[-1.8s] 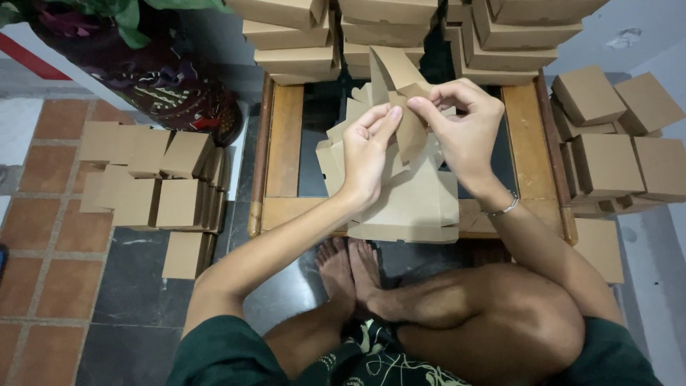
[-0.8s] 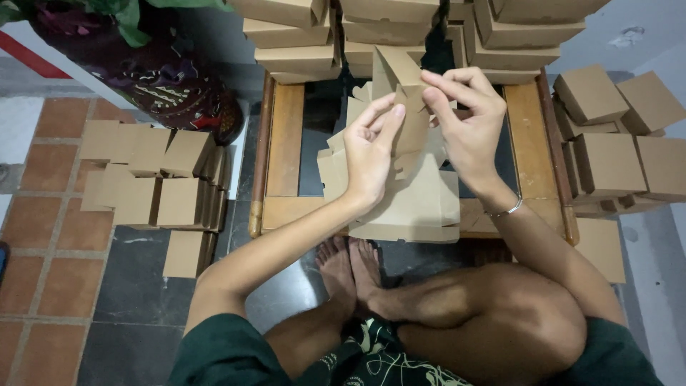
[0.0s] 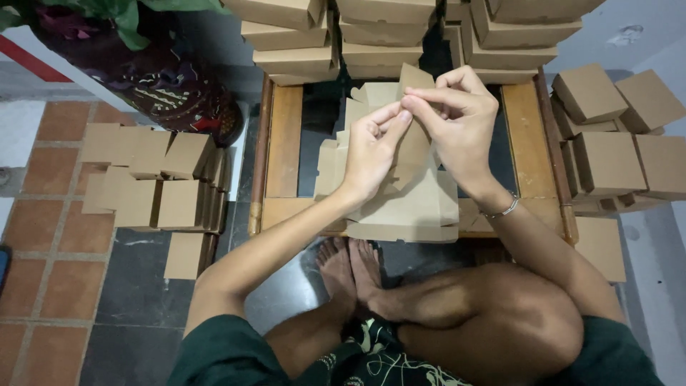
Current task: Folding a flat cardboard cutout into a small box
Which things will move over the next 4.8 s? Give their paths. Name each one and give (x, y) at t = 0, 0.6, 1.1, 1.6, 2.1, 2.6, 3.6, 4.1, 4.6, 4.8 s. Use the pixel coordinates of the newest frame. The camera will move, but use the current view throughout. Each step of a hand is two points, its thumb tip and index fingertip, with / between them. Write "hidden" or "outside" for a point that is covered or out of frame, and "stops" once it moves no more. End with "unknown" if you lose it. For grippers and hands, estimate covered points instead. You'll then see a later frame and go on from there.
brown cardboard box cutout: (405, 145) (397, 144) (391, 145) (366, 124) (368, 114) (377, 113) (388, 115) (388, 109) (388, 105) (386, 101)
left hand: (410, 113)/(420, 94) (399, 105)/(399, 90) (396, 84)/(395, 109) (340, 63)/(355, 77) (331, 62)/(348, 64) (352, 61)/(368, 68) (402, 111)/(404, 110) (403, 110)/(401, 109) (400, 110)/(392, 120) (398, 110)/(398, 101)
right hand: (405, 95)/(409, 86) (414, 90)/(412, 84) (405, 102)/(400, 84) (372, 147)/(374, 120) (382, 145)/(386, 114) (394, 137)/(406, 127) (409, 116)/(423, 104) (410, 115)/(428, 112) (413, 109)/(434, 111) (413, 106)/(429, 104)

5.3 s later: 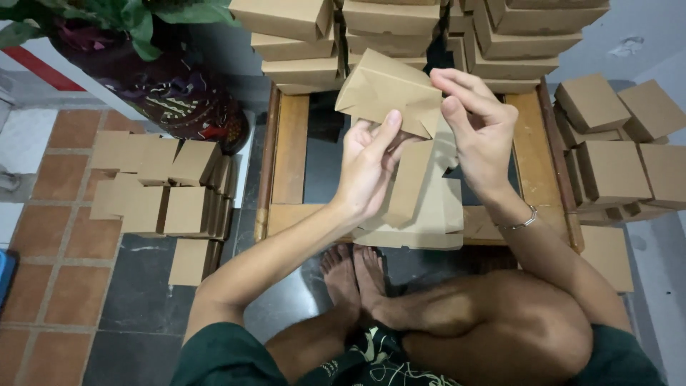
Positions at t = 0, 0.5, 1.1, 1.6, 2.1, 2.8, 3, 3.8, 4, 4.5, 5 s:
brown cardboard box cutout: (397, 113) (390, 105) (383, 107) (381, 109) (378, 106) (383, 115) (388, 120) (391, 135) stops
left hand: (397, 114)/(407, 103) (398, 116)/(405, 123) (364, 96)/(391, 106) (368, 115)/(379, 120) (402, 116)/(403, 106) (391, 126)/(406, 136) (429, 148)/(417, 140) (394, 171)/(428, 154) (406, 161)/(428, 154) (411, 117)/(413, 120) (417, 140)/(416, 138)
right hand: (444, 96)/(434, 78) (421, 110)/(432, 85) (403, 129)/(413, 96) (403, 133)/(399, 111) (429, 115)/(425, 82) (414, 121)/(417, 93) (427, 113)/(424, 98) (482, 85)/(437, 83) (443, 95)/(430, 83) (418, 117)/(411, 104) (408, 130)/(398, 118)

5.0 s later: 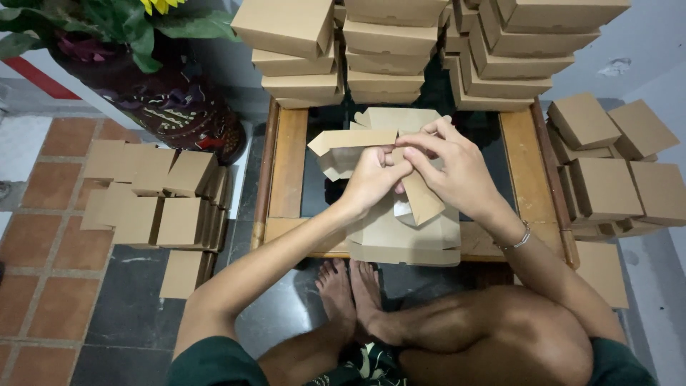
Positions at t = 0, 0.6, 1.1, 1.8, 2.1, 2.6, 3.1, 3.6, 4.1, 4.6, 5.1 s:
brown cardboard box cutout: (388, 155) (387, 139) (385, 144) (376, 155) (366, 152) (344, 145) (339, 159) (340, 149) (366, 153) (377, 152) (379, 150)
left hand: (415, 158)/(415, 155) (411, 163)/(411, 148) (414, 164)/(416, 152) (399, 149)/(399, 140) (401, 150)/(398, 135) (398, 167)/(401, 153) (374, 188)/(377, 185) (403, 161)/(405, 169) (408, 155)/(413, 173) (407, 152)/(409, 161) (409, 154)/(405, 153)
right hand: (407, 148)/(397, 137) (406, 152)/(415, 128) (424, 134)/(419, 131) (402, 152)/(401, 151) (416, 136)/(417, 132) (407, 141)/(414, 128) (398, 148)/(397, 134) (400, 154)/(408, 147) (409, 145)/(419, 140) (411, 144)/(420, 142) (417, 139)/(426, 138)

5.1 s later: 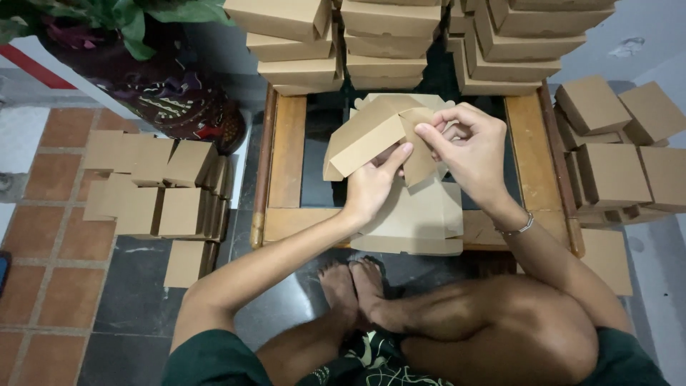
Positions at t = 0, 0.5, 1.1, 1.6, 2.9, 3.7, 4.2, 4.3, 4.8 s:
brown cardboard box cutout: (382, 137) (390, 137) (384, 137) (384, 150) (359, 117) (370, 121) (368, 114) (368, 113) (389, 137)
left hand: (412, 141)/(408, 141) (409, 139)/(398, 116) (398, 134)/(410, 133) (410, 142)/(414, 147) (396, 134)/(398, 123) (411, 161)/(412, 148) (408, 126)/(411, 120) (406, 123)/(407, 115) (410, 119)/(410, 115)
right hand: (421, 125)/(431, 125) (420, 124)/(434, 99) (422, 123)/(423, 108) (413, 134)/(415, 123) (417, 129)/(421, 120) (404, 141)/(419, 116) (408, 137)/(414, 107) (410, 135)/(414, 107) (436, 115)/(431, 105)

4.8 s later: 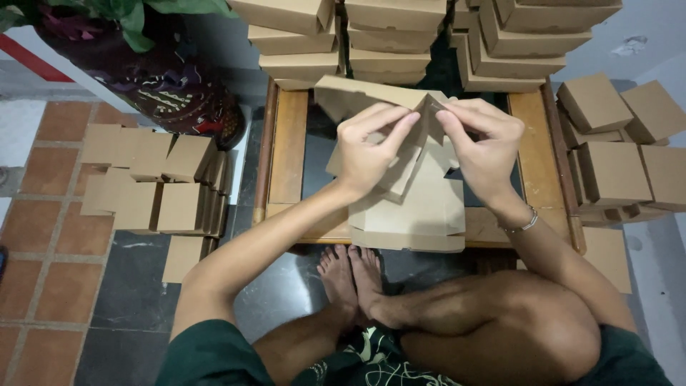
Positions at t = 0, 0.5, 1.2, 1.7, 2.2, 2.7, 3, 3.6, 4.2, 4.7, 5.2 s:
brown cardboard box cutout: (394, 131) (390, 134) (389, 135) (389, 131) (389, 135) (389, 135) (385, 132) (383, 130) (384, 130) (376, 131) (372, 136)
left hand: (417, 113)/(417, 109) (422, 118)/(421, 118) (413, 120)/(414, 118) (410, 121)/(411, 120) (414, 124)/(415, 122) (419, 123)/(421, 121) (413, 128)/(417, 123) (418, 122)/(420, 122) (416, 120)/(415, 134) (410, 129)/(409, 119) (412, 135)/(411, 125)
right hand: (442, 109)/(437, 99) (434, 114)/(435, 104) (439, 108)/(434, 113) (433, 113)/(431, 115) (432, 110)/(432, 112) (433, 109)/(433, 110) (433, 113)/(432, 109) (427, 118)/(430, 113) (425, 124)/(431, 119) (420, 128)/(424, 123) (415, 134)/(426, 127)

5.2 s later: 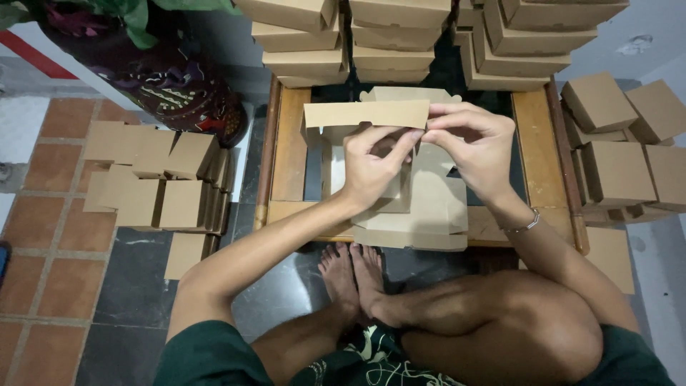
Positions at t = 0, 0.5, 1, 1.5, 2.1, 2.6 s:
brown cardboard box cutout: (375, 134) (386, 127) (405, 140) (407, 145) (404, 145) (400, 145)
left hand: (415, 134)/(415, 124) (436, 138)/(430, 119) (425, 115)/(429, 121) (401, 114)/(420, 129) (411, 121)/(418, 131) (415, 132)/(421, 124)
right hand: (419, 132)/(430, 125) (422, 125)/(439, 120) (427, 122)/(441, 110) (421, 126)/(431, 105) stops

